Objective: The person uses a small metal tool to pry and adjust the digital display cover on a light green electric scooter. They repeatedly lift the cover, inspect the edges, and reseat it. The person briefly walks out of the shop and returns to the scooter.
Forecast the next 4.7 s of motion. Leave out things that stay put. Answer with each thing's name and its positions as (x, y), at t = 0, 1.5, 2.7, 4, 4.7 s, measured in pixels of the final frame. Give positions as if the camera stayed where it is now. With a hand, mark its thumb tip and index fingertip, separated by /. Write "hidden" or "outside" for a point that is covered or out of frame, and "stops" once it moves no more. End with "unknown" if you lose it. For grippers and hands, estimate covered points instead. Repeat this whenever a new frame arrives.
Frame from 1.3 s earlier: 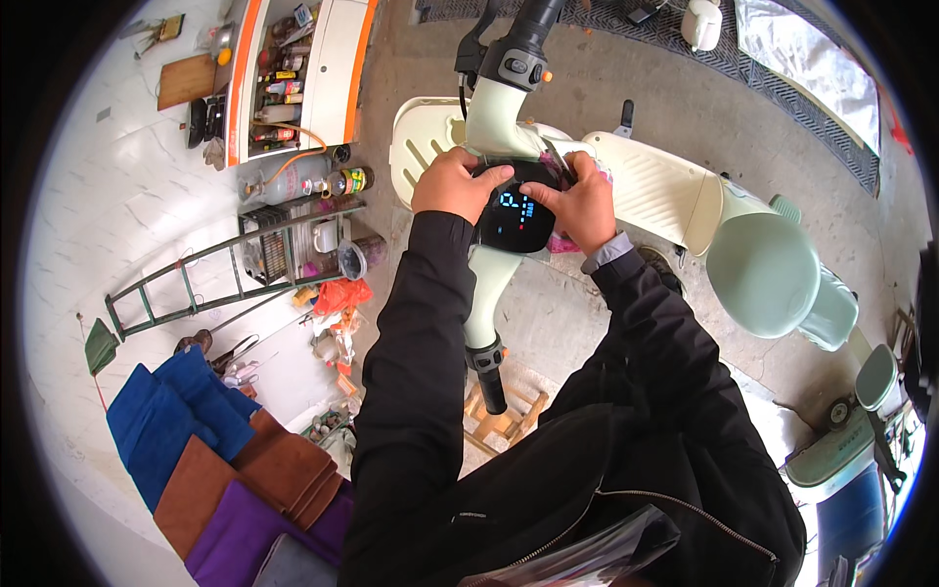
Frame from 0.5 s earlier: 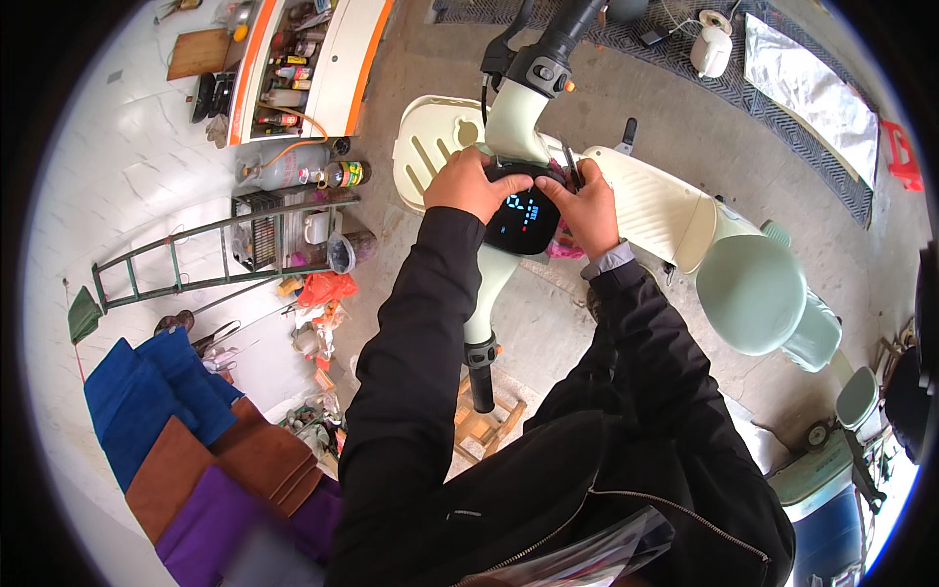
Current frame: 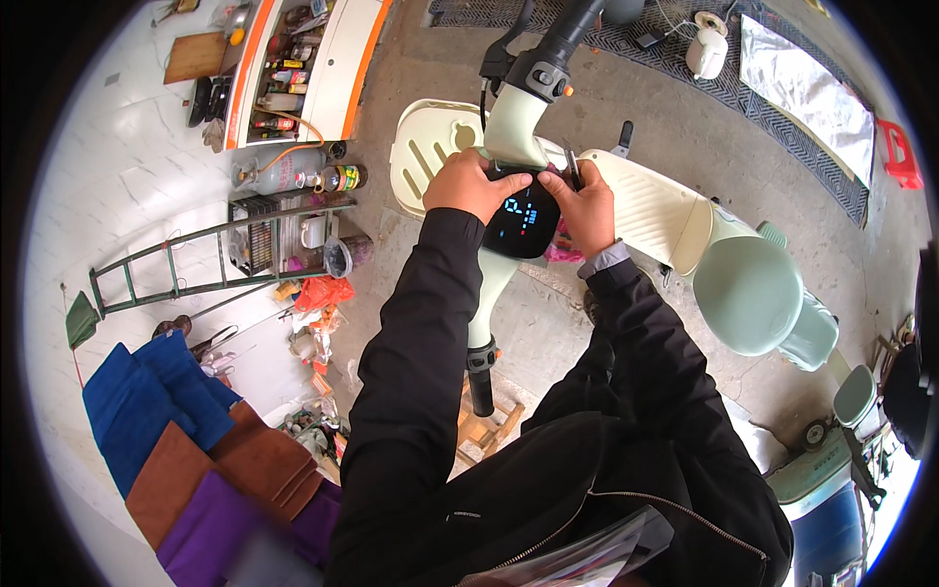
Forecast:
small metal blade tool: (572, 166) (574, 156) (570, 200) (578, 202) (587, 174)
left hand: (528, 180)/(483, 171) (499, 163)/(480, 166) (498, 232)/(446, 188) (518, 229)/(457, 148) (497, 174)/(471, 167)
right hand: (541, 176)/(568, 181) (535, 170)/(562, 178) (524, 223)/(576, 189) (533, 213)/(579, 190) (553, 185)/(554, 187)

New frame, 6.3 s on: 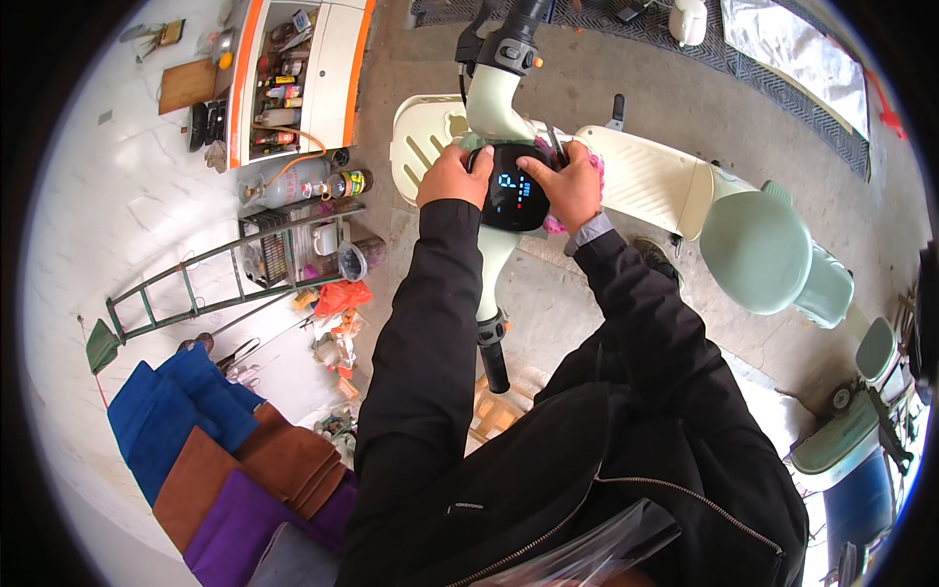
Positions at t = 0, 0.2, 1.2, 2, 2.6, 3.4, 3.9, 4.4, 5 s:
small metal blade tool: (556, 147) (556, 146) (561, 171) (566, 173) (560, 191) (573, 183) (582, 185) (549, 158) (520, 167)
left hand: (490, 148)/(467, 160) (481, 151)/(464, 164) (476, 179)/(459, 190) (507, 196)/(481, 180) (506, 215)/(470, 178) (511, 218)/(457, 141) (503, 204)/(442, 139) (498, 150)/(466, 144) (492, 147)/(474, 155)
right hand: (520, 161)/(557, 160) (521, 160)/(553, 165) (535, 186)/(556, 188) (527, 181)/(563, 184) (517, 206)/(559, 199) (526, 198)/(570, 186) (561, 199)/(586, 184) (551, 173)/(563, 166) (522, 200)/(519, 190)

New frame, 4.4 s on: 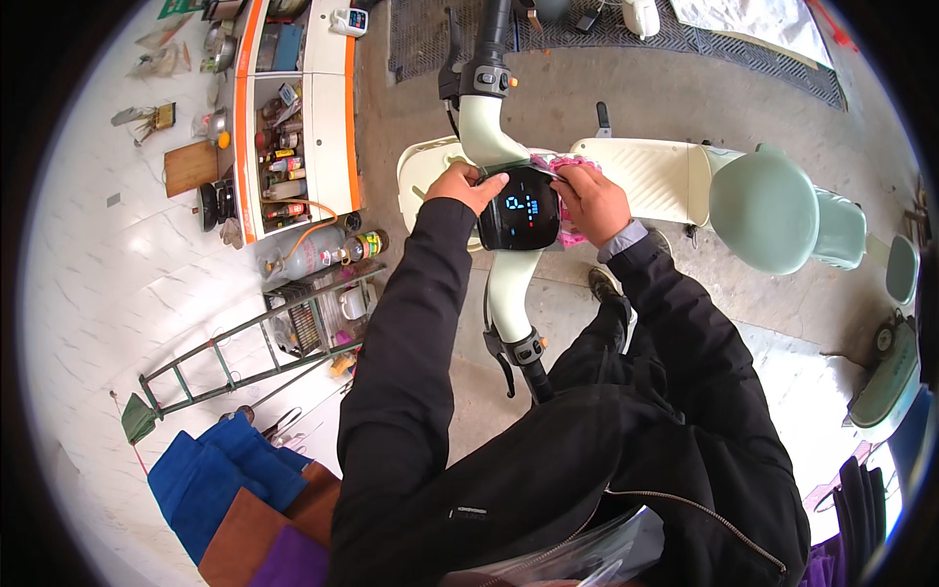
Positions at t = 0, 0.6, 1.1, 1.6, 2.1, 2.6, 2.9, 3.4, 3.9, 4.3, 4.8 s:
small metal blade tool: (549, 173) (524, 188) (518, 184) (511, 179) (559, 212) (536, 256) (526, 255) stops
left hand: (501, 177)/(470, 179) (495, 175)/(479, 187) (492, 195)/(473, 187) (486, 193)/(473, 184) (513, 242)/(481, 214) (502, 259)/(494, 257) (498, 258)/(495, 260) stops
right hand: (554, 187)/(564, 178) (534, 219)/(529, 210) (532, 204)/(539, 185) (523, 189)/(527, 178) (577, 220)/(575, 206) (550, 265)/(550, 253) (542, 265)/(540, 253) stops

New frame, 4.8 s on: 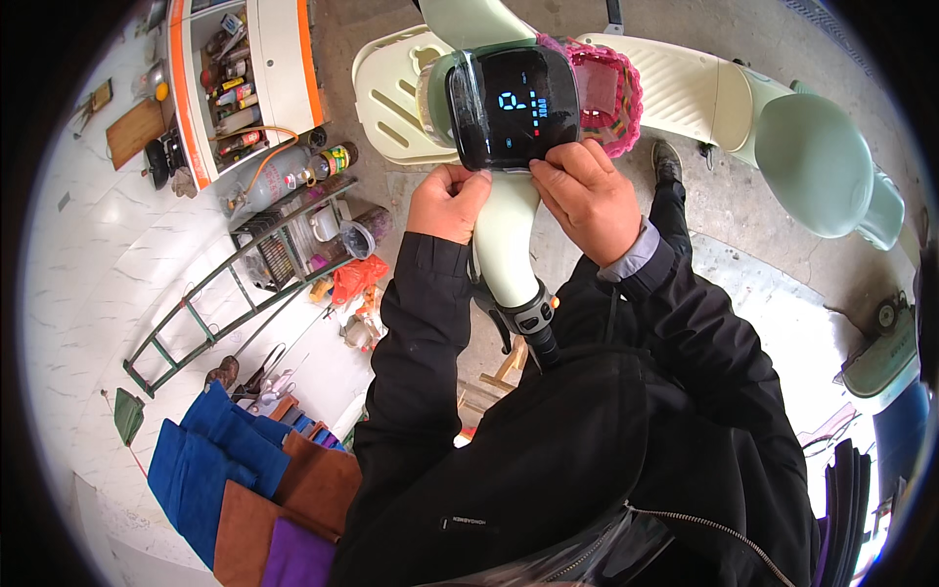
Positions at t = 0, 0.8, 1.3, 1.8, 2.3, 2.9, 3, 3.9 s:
small metal blade tool: (521, 173) (524, 173) (525, 172) (530, 172) (534, 174) (539, 173) stops
right hand: (549, 188)/(537, 168) (552, 187)/(538, 166) (554, 188)/(540, 164) (561, 191)/(548, 165) (563, 194)/(553, 170) (569, 192)/(559, 167) (570, 192)/(560, 167) (573, 185)/(567, 170)

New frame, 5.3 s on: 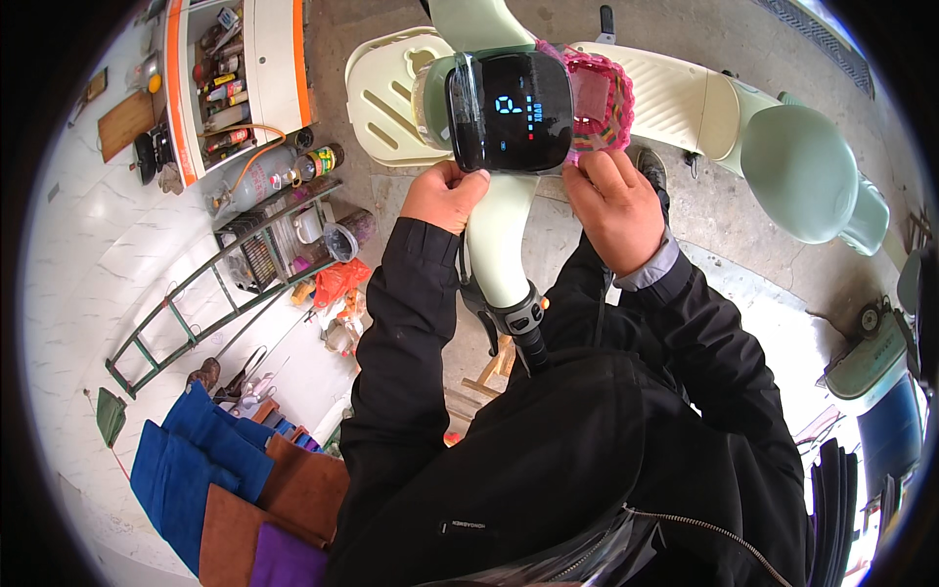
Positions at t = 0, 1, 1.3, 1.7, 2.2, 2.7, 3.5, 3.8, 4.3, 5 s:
small metal blade tool: (553, 173) (564, 174) (560, 175) (533, 175) (517, 174) stops
right hand: (581, 194)/(574, 171) (585, 194)/(583, 176) (580, 194)/(578, 176) (561, 194)/(551, 173) (552, 192)/(537, 170) (551, 191)/(534, 166) (550, 193)/(534, 166) (553, 192)/(538, 167) (553, 190)/(537, 166) (551, 184)/(533, 159)

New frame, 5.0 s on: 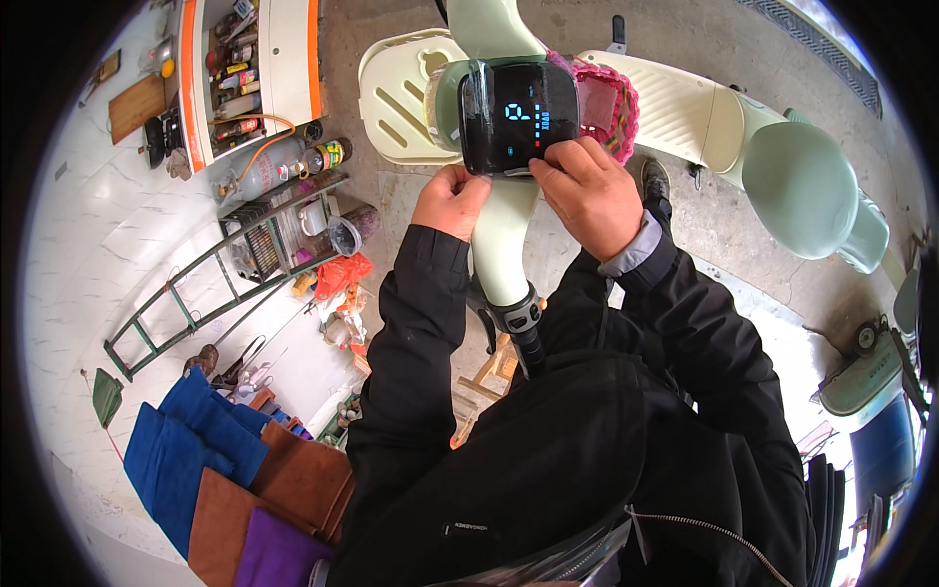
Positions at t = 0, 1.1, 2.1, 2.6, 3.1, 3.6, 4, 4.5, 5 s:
small metal blade tool: (521, 176) (522, 176) (527, 178) (528, 181) (528, 179) (529, 180) (529, 182) (536, 182) (548, 180)
right hand: (555, 189)/(539, 164) (556, 190)/(541, 165) (559, 194)/(549, 172) (556, 198)/(548, 182) (556, 201)/(550, 185) (558, 204)/(550, 187) (560, 207)/(552, 187) (568, 203)/(557, 183) (576, 201)/(568, 180)

